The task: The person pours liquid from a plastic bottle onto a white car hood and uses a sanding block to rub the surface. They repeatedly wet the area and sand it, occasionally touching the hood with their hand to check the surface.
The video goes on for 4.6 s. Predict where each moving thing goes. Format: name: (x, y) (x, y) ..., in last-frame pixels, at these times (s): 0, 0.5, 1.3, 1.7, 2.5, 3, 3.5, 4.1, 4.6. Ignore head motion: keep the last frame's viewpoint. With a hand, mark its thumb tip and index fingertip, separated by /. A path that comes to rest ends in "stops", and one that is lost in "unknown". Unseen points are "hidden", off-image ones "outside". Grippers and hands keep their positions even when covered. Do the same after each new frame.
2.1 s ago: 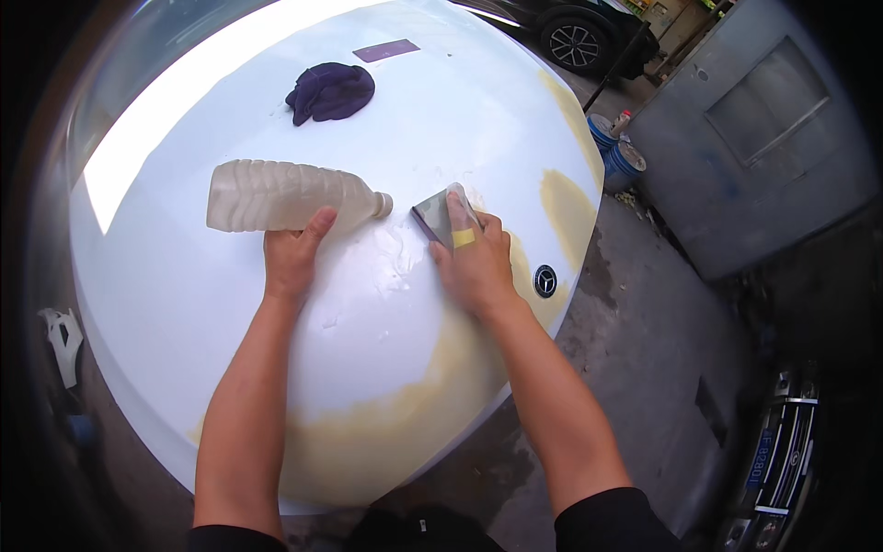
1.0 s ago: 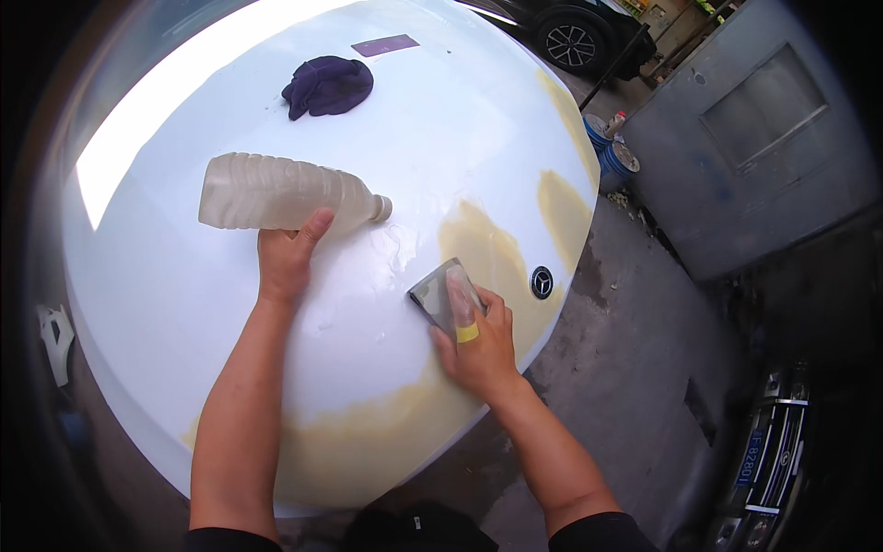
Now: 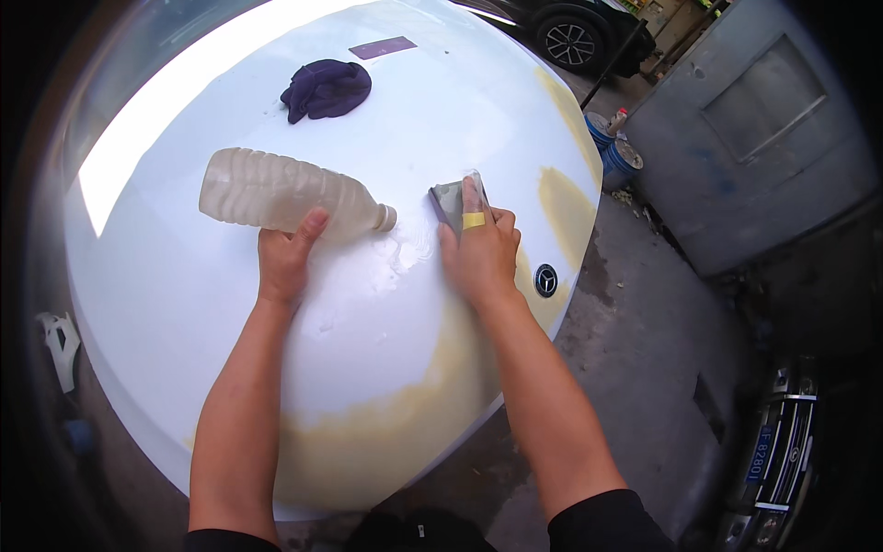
clear plastic water bottle: (291, 196) (291, 199) (286, 185) (293, 181) (303, 182) (301, 183) (285, 191) (270, 198) (277, 202)
sanding block with purple sandpaper: (459, 206) (461, 211) (428, 393) (424, 403) (468, 278) (491, 247) (496, 239) (489, 310) (487, 323)
left hand: (319, 209)/(315, 192) (315, 213)/(314, 198) (296, 197)/(309, 188) (301, 198)/(308, 181) (313, 193)/(324, 182) (309, 191)/(319, 182) (286, 195)/(292, 182) (272, 203)/(277, 192) (280, 210)/(288, 195)
right hand: (448, 232)/(472, 182) (447, 234)/(472, 186) (413, 409)/(434, 369) (402, 425)/(426, 387) (443, 302)/(478, 261) (464, 279)/(498, 238) (472, 260)/(507, 223) (465, 332)/(501, 299) (464, 327)/(503, 298)

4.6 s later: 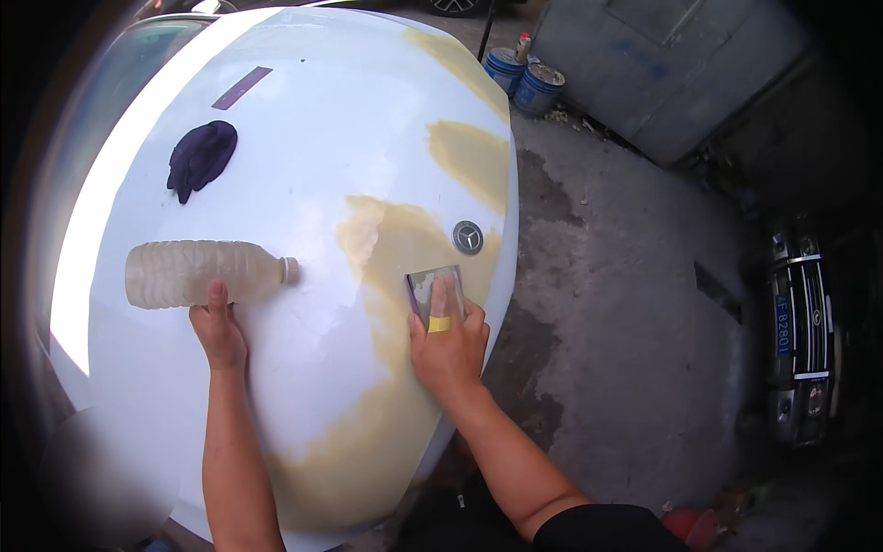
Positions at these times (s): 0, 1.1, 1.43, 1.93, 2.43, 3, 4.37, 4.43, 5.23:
clear plastic water bottle: (208, 273) (225, 215) (230, 211) (223, 218) (221, 218) (226, 216) stops
sanding block with purple sandpaper: (436, 298) (399, 213) (369, 198) (415, 217) (413, 211) (386, 209) (373, 217) (365, 198) (378, 220)
left hand: (210, 281)/(217, 260) (241, 212)/(239, 200) (248, 206)/(247, 194) (242, 210)/(235, 199) (243, 210)/(239, 199) (239, 211)/(243, 200) (246, 210)/(242, 199) stops
right hand: (415, 310)/(442, 268) (395, 242)/(421, 196) (365, 230)/(391, 179) (387, 236)/(417, 192) (387, 232)/(418, 191) (369, 236)/(396, 190) (380, 265)/(374, 211) (369, 237)/(366, 182) (381, 258)/(365, 204)

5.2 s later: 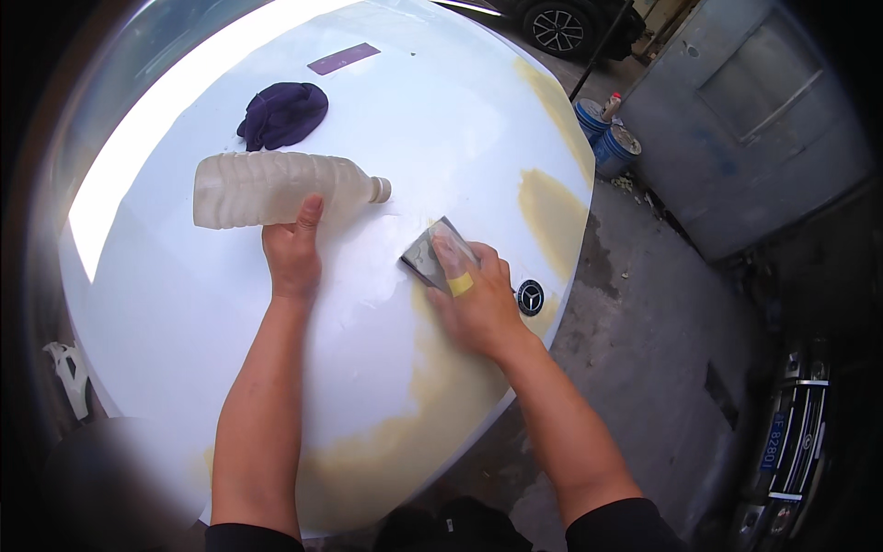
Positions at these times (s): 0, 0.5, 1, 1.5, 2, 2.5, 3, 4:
clear plastic water bottle: (286, 189) (275, 194) (272, 196) (269, 197) (275, 194) (278, 193) (283, 188) (296, 183)
sanding block with purple sandpaper: (440, 255) (416, 201) (422, 217) (428, 286) (431, 336) (414, 325) (422, 309) (480, 262)
left hand: (308, 195)/(301, 177) (301, 196)/(292, 178) (298, 196)/(291, 180) (291, 199)/(287, 185) (294, 197)/(291, 182) (301, 195)/(296, 178) (305, 192)/(303, 178) (309, 193)/(313, 181)
right hand: (431, 293)/(433, 235) (421, 241)/(417, 186) (428, 260)/(420, 206) (427, 311)/(419, 259) (426, 361)/(423, 311) (409, 346)/(415, 295) (415, 343)/(427, 287) (456, 297)/(492, 254)

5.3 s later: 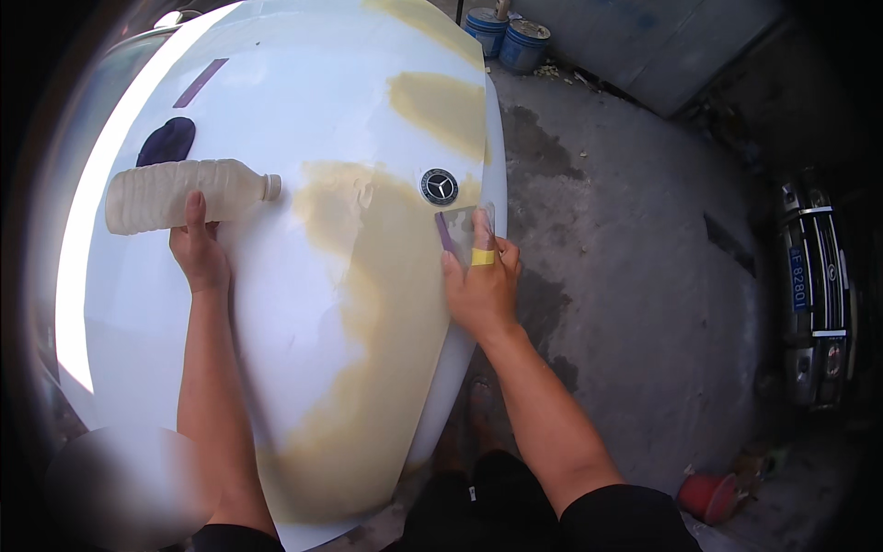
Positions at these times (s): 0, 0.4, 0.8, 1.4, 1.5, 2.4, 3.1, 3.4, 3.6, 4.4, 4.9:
sanding block with purple sandpaper: (466, 236) (434, 255) (390, 269) (363, 205) (367, 244) (338, 220) (379, 367) (376, 265) (391, 368) (401, 373) (417, 374)
right hand: (444, 277)/(476, 228) (415, 301)/(438, 245) (380, 317)/(387, 260) (358, 255)/(365, 191) (360, 280)/(365, 216) (338, 268)/(337, 211) (381, 384)/(371, 339) (372, 305)/(371, 251) (388, 390)/(391, 341) (394, 387)/(404, 344) (408, 389)/(425, 345)

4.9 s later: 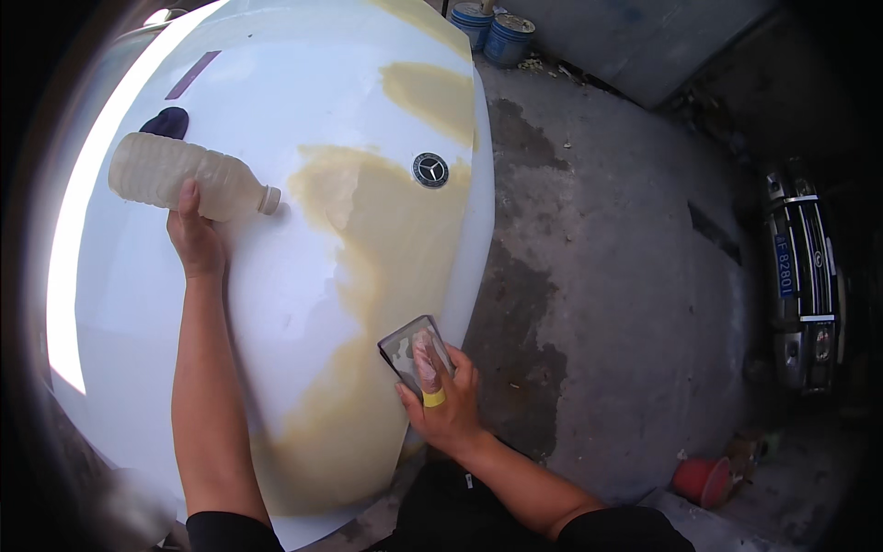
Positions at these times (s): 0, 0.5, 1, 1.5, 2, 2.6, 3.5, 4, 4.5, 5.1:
clear plastic water bottle: (192, 178) (189, 180) (186, 180) (183, 177) (203, 339) (195, 326) (207, 301) (207, 295) (209, 304) (211, 317)
sanding block with purple sandpaper: (417, 355) (412, 366) (416, 356) (425, 344) (414, 379) (422, 336) (394, 468) (400, 454) (399, 456) (436, 327)
left hand: (185, 183)/(198, 167) (182, 182)/(196, 167) (180, 180)/(193, 166) (176, 179)/(191, 163) (200, 361)/(206, 312) (184, 341)/(196, 300) (204, 312)/(212, 274) (203, 309)/(208, 271) (206, 317)/(215, 279) (205, 337)/(211, 297)
right hand: (408, 371)/(425, 324) (401, 385)/(418, 337) (406, 372)/(427, 325) (412, 363)/(437, 317) (401, 402)/(417, 364) (400, 365)/(426, 323) (378, 473)/(401, 455) (395, 443)/(426, 406) (396, 447)/(424, 415) (437, 317)/(463, 289)

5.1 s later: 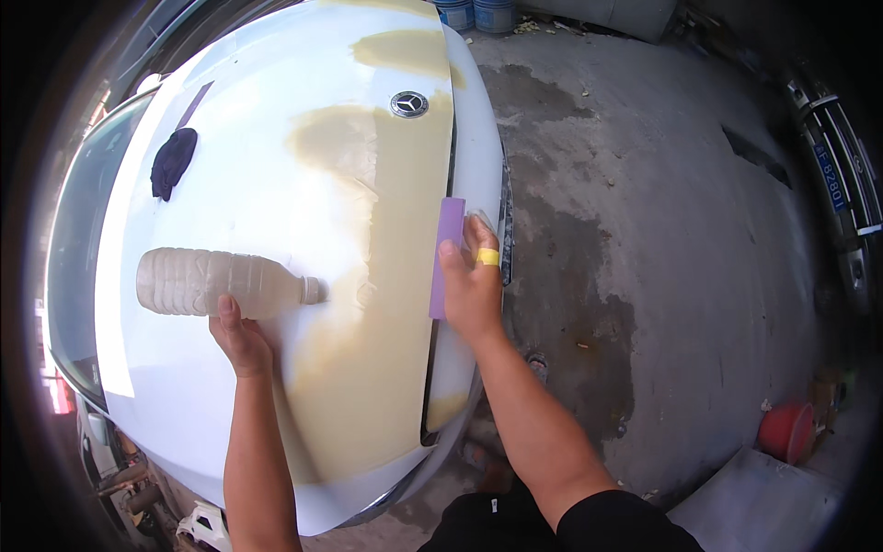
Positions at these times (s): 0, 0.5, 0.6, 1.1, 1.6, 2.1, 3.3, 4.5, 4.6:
clear plastic water bottle: (225, 284) (216, 310) (219, 306) (223, 291) (221, 278) hidden (219, 277) (218, 286) (216, 286)
sanding block with purple sandpaper: (448, 258) (446, 224) (453, 165) (443, 159) (426, 287) (399, 328) (364, 237) (392, 356) (393, 328)
left hand: (217, 298)/(228, 270) (210, 324)/(225, 297) (211, 321)/(225, 295) (213, 307)/(225, 282) (222, 284)/(232, 261) unknown
right hand: (443, 243)/(473, 215) (424, 242)/(457, 193) (431, 196)/(459, 147) (425, 211)/(437, 157) (418, 319)/(430, 268) (395, 349)/(395, 298) (356, 293)/(353, 240) (392, 367)/(386, 320) (391, 359)/(386, 311)

